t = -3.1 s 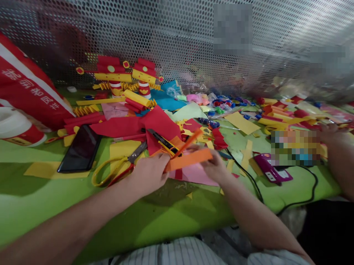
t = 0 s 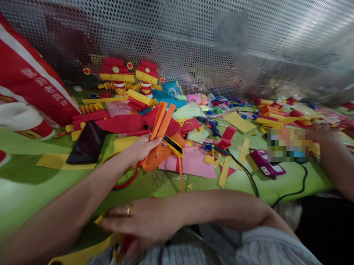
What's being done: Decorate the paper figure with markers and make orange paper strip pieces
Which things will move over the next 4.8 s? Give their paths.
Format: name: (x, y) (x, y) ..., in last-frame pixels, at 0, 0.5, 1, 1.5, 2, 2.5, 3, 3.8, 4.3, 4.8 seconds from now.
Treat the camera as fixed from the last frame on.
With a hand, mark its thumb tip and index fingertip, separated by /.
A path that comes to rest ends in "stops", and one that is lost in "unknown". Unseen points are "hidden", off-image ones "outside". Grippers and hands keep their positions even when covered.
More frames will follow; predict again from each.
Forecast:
orange paper strip: (158, 122) (165, 128) (158, 119) (167, 126) (170, 129) (171, 130) (154, 121) (157, 122) (168, 130) (167, 122)
orange paper strip: (165, 124) (174, 133) (160, 135) (164, 134) (168, 139) (169, 141) (159, 137) (160, 138) (163, 135) (174, 128)
bunch of yellow and red paper scraps: (111, 239) (124, 232) (124, 232) (124, 232) (177, 237) (185, 237) (187, 234) (190, 231) (190, 240) (190, 240)
left hand: (164, 139)/(166, 147) (171, 147)/(165, 153) (164, 136)/(157, 146) (166, 141)/(159, 151) (169, 147)/(163, 155) (172, 148)/(164, 156) (161, 138)/(154, 146) (164, 138)/(156, 147) (165, 143)/(158, 152) (166, 138)/(166, 143)
right hand: (125, 248)/(105, 241) (170, 147)/(174, 154) (158, 215)/(149, 202) (189, 238)/(198, 226) (188, 252)/(176, 244) (164, 172)/(169, 174) (162, 236)/(147, 246) (181, 232)/(190, 232) (169, 161)/(175, 164) (167, 158)/(170, 161)

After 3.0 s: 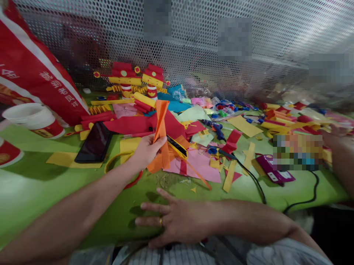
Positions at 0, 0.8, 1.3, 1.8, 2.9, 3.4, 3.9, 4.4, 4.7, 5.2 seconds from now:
orange paper strip: (160, 122) (163, 124) (174, 132) (173, 124) (156, 119) (145, 118) (141, 117) (139, 119) (140, 120) (142, 123)
orange paper strip: (164, 138) (165, 140) (168, 137) (180, 130) (203, 128) (189, 119) (185, 114) (189, 118) (190, 121) (192, 124)
left hand: (167, 139)/(159, 147) (169, 140)/(161, 148) (170, 144)/(163, 153) (172, 139)/(171, 144) (171, 138)/(165, 139) (172, 144)/(169, 148) (168, 140)/(165, 144) (169, 141)/(166, 142) (171, 142)/(166, 144) (171, 140)/(168, 146)
right hand: (166, 239)/(150, 248) (185, 235)/(194, 235) (174, 162)/(180, 166) (171, 159)/(174, 162) (173, 155)/(173, 154) (176, 154)/(179, 153) outside/(207, 255) (173, 141)/(175, 141) (170, 143)/(171, 144) (172, 144)/(174, 145)

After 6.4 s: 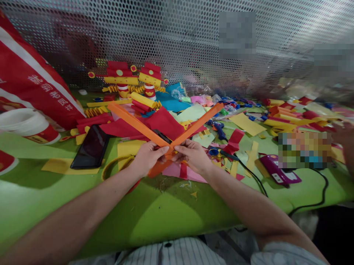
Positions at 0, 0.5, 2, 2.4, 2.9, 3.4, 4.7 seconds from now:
orange paper strip: (197, 125) (194, 126) (192, 127) (191, 127) (192, 123) (180, 134) (180, 134)
left hand: (171, 148)/(167, 152) (169, 149)/(167, 154) (172, 148)/(172, 152) (174, 150)/(174, 152) (163, 139)/(162, 144) (165, 142)/(163, 147) (168, 146)/(166, 149)
right hand: (173, 148)/(173, 148) (172, 148)/(173, 149) (172, 146)/(175, 148) (172, 146)/(175, 148) (172, 146)/(177, 149) (208, 125)/(208, 129) unknown

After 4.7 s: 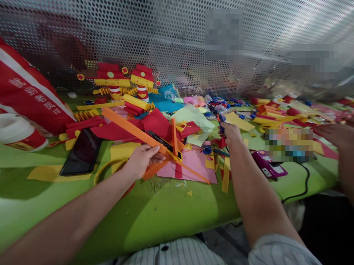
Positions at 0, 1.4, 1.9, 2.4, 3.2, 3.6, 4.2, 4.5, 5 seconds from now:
orange paper strip: (134, 130) (122, 131) stops
blue hot glue gun: hidden (218, 115) (202, 124) (180, 139) (181, 138) (181, 137) (183, 138) (184, 135) (185, 136)
left hand: (162, 148)/(161, 150) (153, 139)/(151, 144) (151, 138)/(150, 143) (148, 137)/(150, 140) (151, 137)/(151, 141) stops

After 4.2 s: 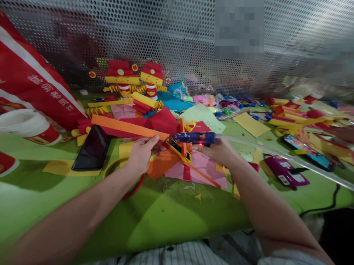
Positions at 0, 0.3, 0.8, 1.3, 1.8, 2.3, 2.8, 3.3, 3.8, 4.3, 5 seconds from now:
orange paper strip: (130, 128) (131, 128) (130, 129) (132, 128) (131, 126) (130, 127) (133, 126) (132, 126) (135, 127) (141, 130) (143, 131)
orange paper strip: (183, 131) (183, 131) (183, 131) (183, 131) (183, 131) (183, 131) (183, 131) (183, 131) (182, 132) (194, 120) (195, 120)
blue hot glue gun: (196, 138) (197, 135) (198, 136) (198, 137) (198, 139) (229, 114) (231, 127) (218, 127) (225, 132) stops
left hand: (161, 137)/(161, 142) (161, 137)/(161, 142) (162, 137)/(162, 142) (163, 138)/(161, 143) (161, 137)/(160, 142) (162, 135)/(159, 142) (161, 136)/(158, 142) (162, 137)/(158, 142) (164, 138)/(160, 143) (169, 144)/(167, 148) (173, 144)/(171, 149)
right hand: (190, 146)/(200, 149) (190, 144)/(197, 147) (191, 144)/(198, 147) (192, 144)/(199, 147) (191, 148)/(194, 147) (216, 120)/(219, 125) (229, 124)/(231, 132) (204, 130)/(210, 138) (181, 145)/(187, 148) (183, 140)/(185, 141) (182, 138)/(187, 143)

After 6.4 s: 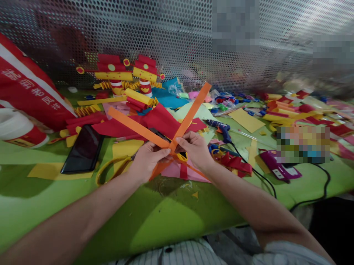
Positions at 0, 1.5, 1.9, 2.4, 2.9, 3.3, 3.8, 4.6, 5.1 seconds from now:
orange paper strip: (139, 129) (134, 129) (135, 125) (148, 124) (145, 123) (147, 143) (196, 195) (202, 195) (195, 198)
orange paper strip: (191, 116) (183, 120) (186, 121) (201, 133) (204, 131) (199, 132) (200, 137) (213, 138) (210, 140)
left hand: (173, 152)/(170, 149) (171, 152)/(170, 147) (172, 153)/(170, 147) (173, 154)/(173, 149) (159, 147)/(171, 154) (172, 156)/(172, 162) (175, 158)/(169, 163) (176, 159)/(173, 163) (175, 160)/(172, 164)
right hand: (175, 138)/(182, 143) (167, 147)/(170, 149) (166, 146)/(169, 149) (173, 149)/(175, 152) (173, 153)/(174, 153) (171, 157)/(172, 160) (170, 159)/(171, 161) (172, 158)/(173, 162) (172, 159)/(173, 163)

